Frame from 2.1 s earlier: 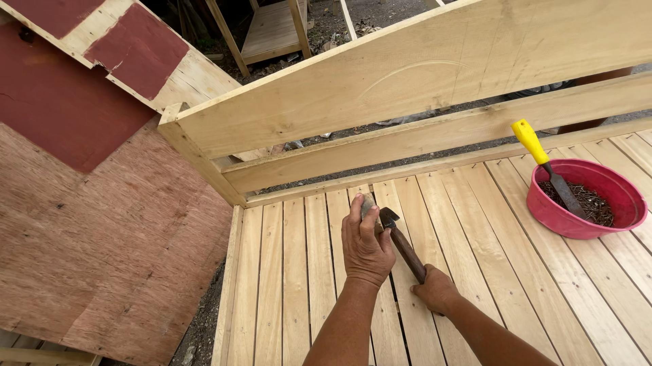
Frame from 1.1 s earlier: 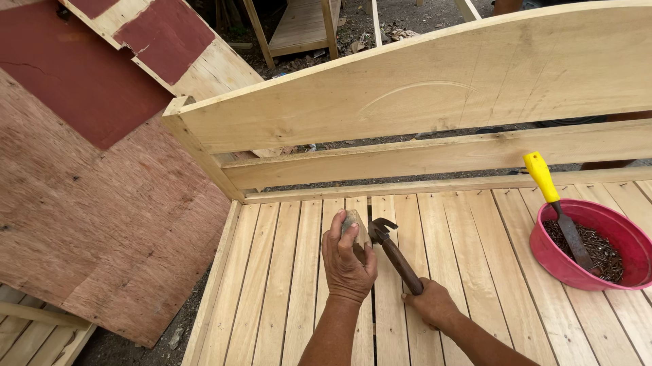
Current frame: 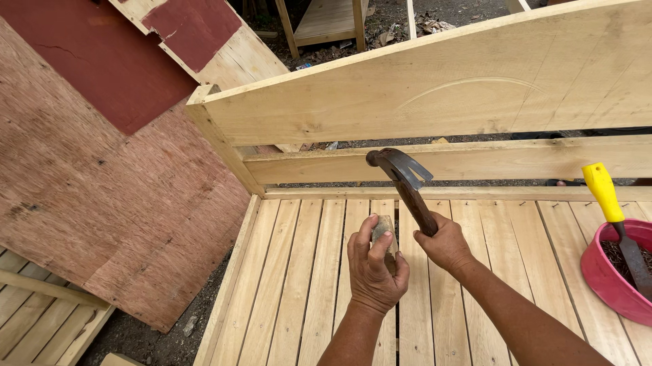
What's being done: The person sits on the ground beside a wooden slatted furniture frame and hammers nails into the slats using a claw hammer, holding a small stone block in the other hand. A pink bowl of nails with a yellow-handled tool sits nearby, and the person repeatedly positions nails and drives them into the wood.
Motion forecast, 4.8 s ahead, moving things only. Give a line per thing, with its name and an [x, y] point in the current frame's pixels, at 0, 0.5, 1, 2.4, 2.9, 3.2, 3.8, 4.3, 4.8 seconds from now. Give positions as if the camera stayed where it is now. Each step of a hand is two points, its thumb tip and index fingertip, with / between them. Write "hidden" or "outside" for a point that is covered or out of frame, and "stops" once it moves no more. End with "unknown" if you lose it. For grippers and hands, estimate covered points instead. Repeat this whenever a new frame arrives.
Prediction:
claw hammer with wooden handle: [410, 191] [408, 189] [402, 188] [466, 263] [461, 263] [463, 264] [460, 260] [471, 207] [491, 192]
wooden wedge block with gray end: [384, 233] [386, 228] [380, 226] [427, 224] [407, 216] [409, 225] [395, 224] [401, 209] [406, 207]
left hand: [393, 254]/[390, 233] [395, 250]/[392, 230] [390, 249]/[385, 226] [434, 230]/[429, 200] [420, 224]/[410, 193] [419, 231]/[411, 199] [403, 224]/[390, 196] [421, 221]/[407, 195] [425, 225]/[409, 193]
right hand: [419, 238]/[423, 235] [419, 236]/[422, 228] [417, 239]/[421, 235] [475, 312]/[477, 309] [471, 313]/[474, 307] [471, 315]/[474, 312] [464, 303]/[473, 302] [490, 278]/[509, 281] [503, 276]/[534, 286]

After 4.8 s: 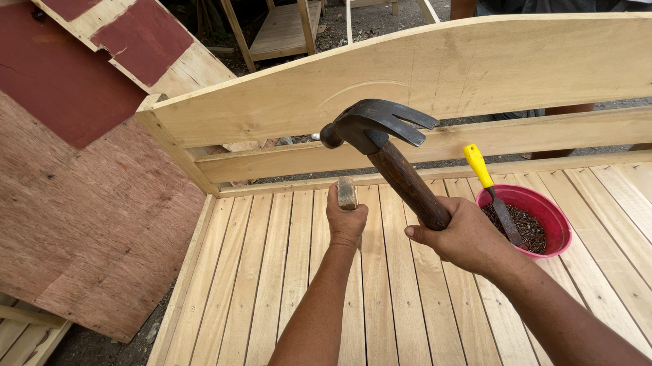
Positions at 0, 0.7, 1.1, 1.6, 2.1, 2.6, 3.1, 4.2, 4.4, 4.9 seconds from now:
claw hammer with wooden handle: [399, 171] [400, 204] [427, 155] [427, 161] [399, 184] [412, 206] [410, 211] [405, 208] [417, 172] [406, 202]
wooden wedge block with gray end: [346, 195] [352, 202] [355, 198] [356, 199] [355, 199] [361, 205] [362, 206] [362, 202] [361, 197] [356, 207]
left hand: [362, 209]/[348, 183] [368, 212]/[355, 188] [369, 214]/[355, 188] [370, 215]/[357, 188] [370, 215]/[357, 190] [375, 216]/[359, 191] [374, 217]/[358, 192] [376, 215]/[361, 192] [376, 216]/[361, 194] [372, 225]/[356, 200]
right hand: [412, 236]/[435, 241] [421, 260]/[435, 258] [419, 229]/[443, 236] [423, 234]/[446, 240] [421, 244]/[441, 246] [435, 262]/[453, 261] [430, 266]/[450, 261] [421, 263]/[431, 253] [421, 236]/[443, 241] [425, 260]/[437, 255]

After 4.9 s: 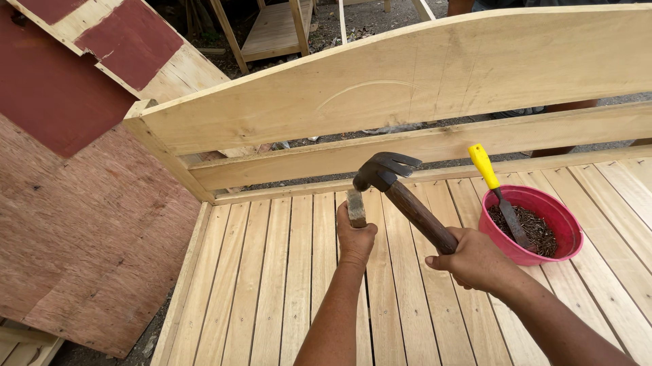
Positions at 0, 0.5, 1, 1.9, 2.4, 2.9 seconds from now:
claw hammer with wooden handle: [409, 204] [402, 238] [401, 255] [411, 271] [409, 265] [402, 257]
wooden wedge block with gray end: [357, 209] [353, 215] [367, 215] [387, 210] [383, 208] [370, 212]
left hand: [374, 228]/[356, 203] [369, 232]/[353, 206] [380, 229]/[364, 204] [404, 197]/[394, 188] [396, 196]/[390, 185] [378, 206]/[372, 190]
right hand: [430, 263]/[443, 258] [412, 279]/[424, 277] [404, 288]/[413, 286] [402, 293]/[411, 294] stops

